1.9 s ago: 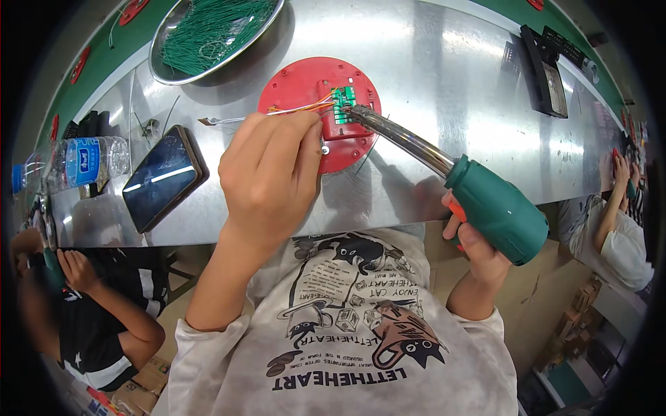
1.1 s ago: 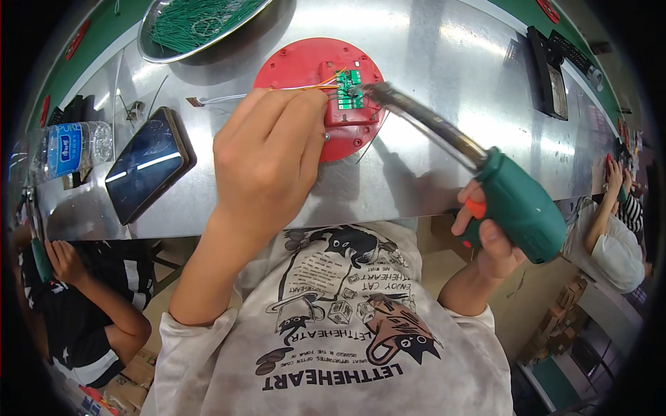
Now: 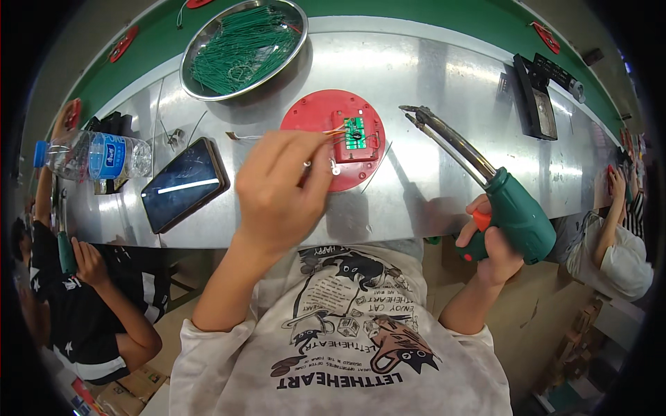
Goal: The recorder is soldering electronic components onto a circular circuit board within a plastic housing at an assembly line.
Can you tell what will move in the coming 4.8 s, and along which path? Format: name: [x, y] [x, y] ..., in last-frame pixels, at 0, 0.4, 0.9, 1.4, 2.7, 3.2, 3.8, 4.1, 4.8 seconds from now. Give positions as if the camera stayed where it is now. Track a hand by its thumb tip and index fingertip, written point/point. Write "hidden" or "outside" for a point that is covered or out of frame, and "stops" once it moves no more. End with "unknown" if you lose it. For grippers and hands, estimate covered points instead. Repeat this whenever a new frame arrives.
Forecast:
green soldering gun: [505, 200] [485, 201] [463, 201] [460, 193] [514, 173] [462, 191] [501, 180] [527, 174] [556, 190]
red round housing with circuit board: [333, 139] [333, 139] [333, 139] [333, 139] [333, 139] [333, 139] [333, 139] [333, 139] [384, 126]
left hand: [321, 149]/[321, 135] [333, 131]/[335, 117] [324, 129]/[328, 118] [326, 133]/[331, 124] [332, 136]/[333, 127] stops
right hand: [493, 231]/[485, 197] [469, 233]/[468, 197] [444, 236]/[449, 208] [445, 231]/[449, 193] [515, 201]/[490, 185] [447, 225]/[451, 193] [490, 206]/[482, 174] [522, 191]/[501, 175] [550, 201]/[533, 184]

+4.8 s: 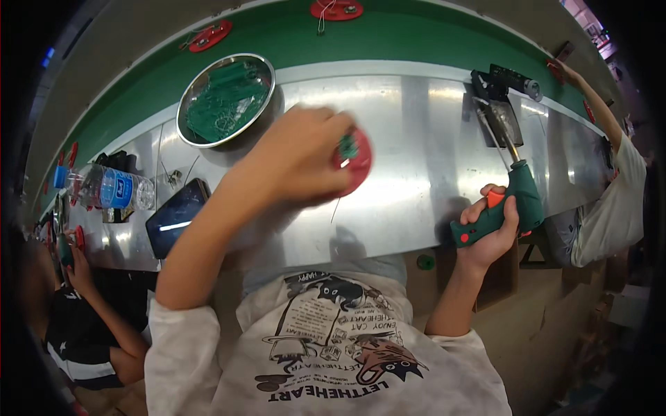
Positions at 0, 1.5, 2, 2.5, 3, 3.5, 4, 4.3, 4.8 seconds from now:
green soldering gun: [520, 189] [518, 203] [520, 201] [514, 202] [512, 191] [501, 188] [435, 213] [458, 184] [438, 185]
red round housing with circuit board: [338, 159] [515, 58] stops
red round housing with circuit board: [336, 8] [302, 158] [307, 155] stops
left hand: [350, 157]/[355, 114] [296, 159]/[287, 157] [237, 84]/[235, 78] [234, 83]/[234, 78] [224, 66]/[231, 57] [279, 155]/[277, 144] [299, 168]/[295, 163] [313, 158]/[312, 152] [265, 167]/[267, 160]
right hand: [516, 201]/[496, 189] [509, 213]/[491, 197] [510, 209]/[495, 195] [505, 211]/[492, 197] [498, 202]/[483, 187] [492, 203]/[485, 180] [432, 243]/[425, 214] [450, 219]/[440, 191] [431, 214]/[430, 192]

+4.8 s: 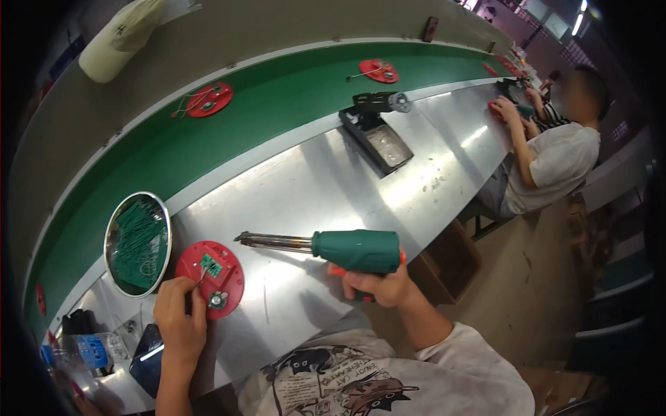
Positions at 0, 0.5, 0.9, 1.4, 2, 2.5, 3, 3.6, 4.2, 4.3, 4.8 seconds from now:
green soldering gun: [338, 250] [334, 252] [332, 273] [321, 275] [330, 263] [326, 275] [320, 271] [363, 239] [420, 205] [432, 211] [449, 227]
red round housing with circuit board: [209, 279] [209, 279] [209, 279] [209, 279] [209, 279] [209, 279] [209, 279] [209, 279] [225, 195] [234, 154] [259, 95]
red round housing with circuit board: [208, 100] [208, 100] [208, 100] [208, 100] [208, 100] [208, 100] [208, 100] [208, 100] [208, 100] [208, 100] [322, 61]
left hand: [194, 291]/[193, 286] [187, 304]/[184, 299] [210, 292]/[205, 289] [211, 290]/[206, 286] [212, 289]/[208, 287] [211, 290]/[207, 283] [211, 289]/[209, 282] [214, 291]/[211, 284] [206, 217]/[207, 182] [219, 164]/[226, 133] [317, 60]/[303, 63]
right hand: [344, 277]/[333, 260] [339, 284]/[326, 255] [338, 302]/[324, 276] [330, 303]/[315, 280] [332, 294]/[319, 269] [333, 302]/[319, 279] [329, 300]/[313, 272] [364, 267]/[350, 249] [418, 226]/[400, 213] [429, 233]/[412, 219] [437, 242]/[428, 223]

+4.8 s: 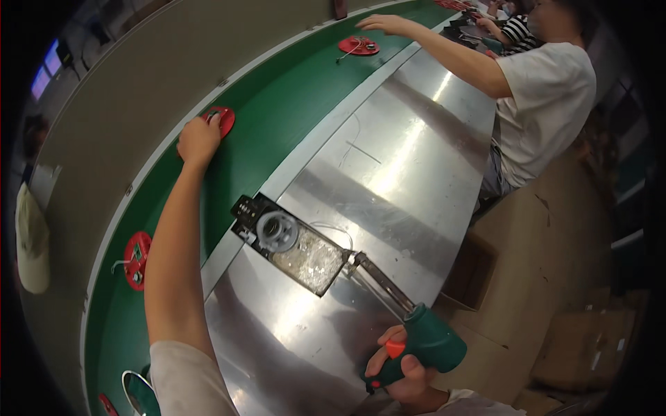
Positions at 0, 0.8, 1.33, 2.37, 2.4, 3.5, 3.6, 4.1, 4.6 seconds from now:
green soldering gun: [425, 333] [384, 346] [296, 382] outside outside [318, 413] [318, 405] [313, 386] [319, 407]
red round housing with circuit board: [215, 123] [240, 404] [234, 409] stops
left hand: [213, 121]/[203, 131] [229, 406]/[220, 402] [146, 387]/[142, 380] outside outside outside stops
right hand: [407, 363]/[395, 336] [374, 369]/[358, 342] [301, 395]/[289, 383] outside/[302, 411] outside/[304, 412] outside/[313, 406] outside/[312, 398] [327, 401]/[311, 386] outside/[313, 399]

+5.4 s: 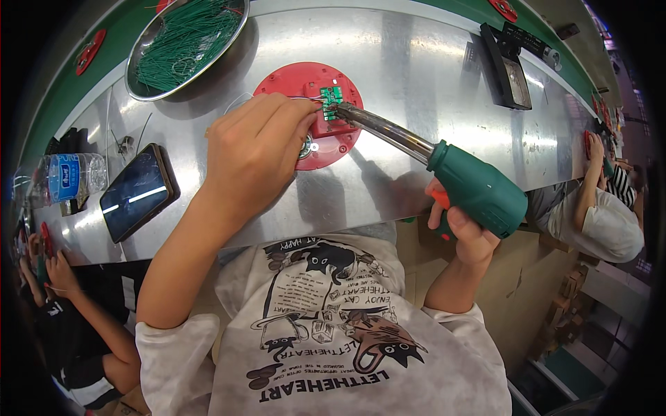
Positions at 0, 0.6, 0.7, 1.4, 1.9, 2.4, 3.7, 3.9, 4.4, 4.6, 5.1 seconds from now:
green soldering gun: [460, 177] [457, 176] [457, 175] [501, 165] [504, 146] [511, 151] [528, 164] [530, 163] [525, 158] [533, 164] [530, 162]
red round housing with circuit board: [83, 46] [83, 46] [83, 46] [83, 46] [83, 46] [83, 46] outside [309, 70] stops
left hand: [307, 119]/[311, 108] [306, 122]/[313, 110] [306, 121]/[313, 110] [308, 121]/[314, 110] [307, 120]/[313, 111] [313, 121]/[320, 74] outside [290, 46]/[307, 27] [327, 225]/[330, 195] [331, 245]/[342, 226] [149, 95]/[149, 78]
right hand: [450, 214]/[444, 170] [449, 213]/[444, 167] [448, 211]/[444, 165] [492, 197]/[474, 165] [505, 167]/[474, 151] [510, 172]/[483, 154] [522, 170]/[501, 152] [523, 171]/[500, 150] [523, 171]/[495, 146] [525, 176]/[498, 153] [521, 171]/[498, 151]

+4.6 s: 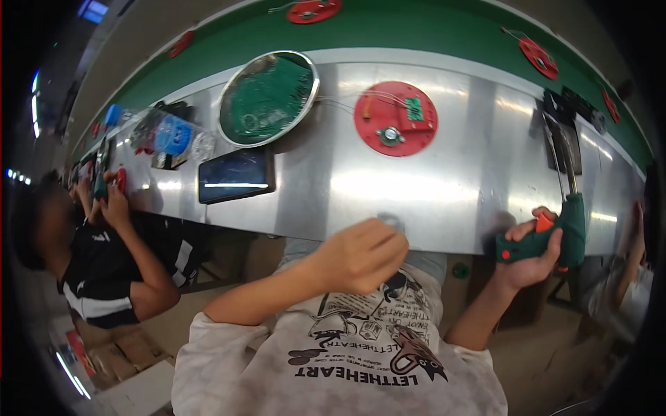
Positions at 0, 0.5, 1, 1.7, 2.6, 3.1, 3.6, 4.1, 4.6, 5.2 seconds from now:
green soldering gun: [568, 222] [566, 220] [566, 218] [511, 173] [495, 162] [509, 163] [496, 167] [504, 162] [639, 201] [574, 207]
red round housing with circuit board: [395, 119] [395, 119] [395, 119] [395, 119] [395, 119] [395, 119] [395, 119] [395, 119] [395, 119] [405, 48]
left hand: [386, 261]/[399, 247] [271, 104]/[274, 91] [264, 103]/[274, 97] [378, 111]/[380, 106] [387, 116]/[385, 110] [387, 116]/[387, 109] [388, 120]/[394, 112] [389, 121]/[393, 112] [388, 122]/[391, 115] [397, 55]/[400, 32]
right hand: [560, 232]/[539, 209] [557, 228]/[540, 207] [559, 228]/[541, 208] [501, 201]/[501, 169] [486, 191]/[481, 165] [499, 189]/[496, 158] [486, 195]/[482, 170] [496, 188]/[491, 163] [628, 200]/[615, 167] [563, 215]/[556, 198]

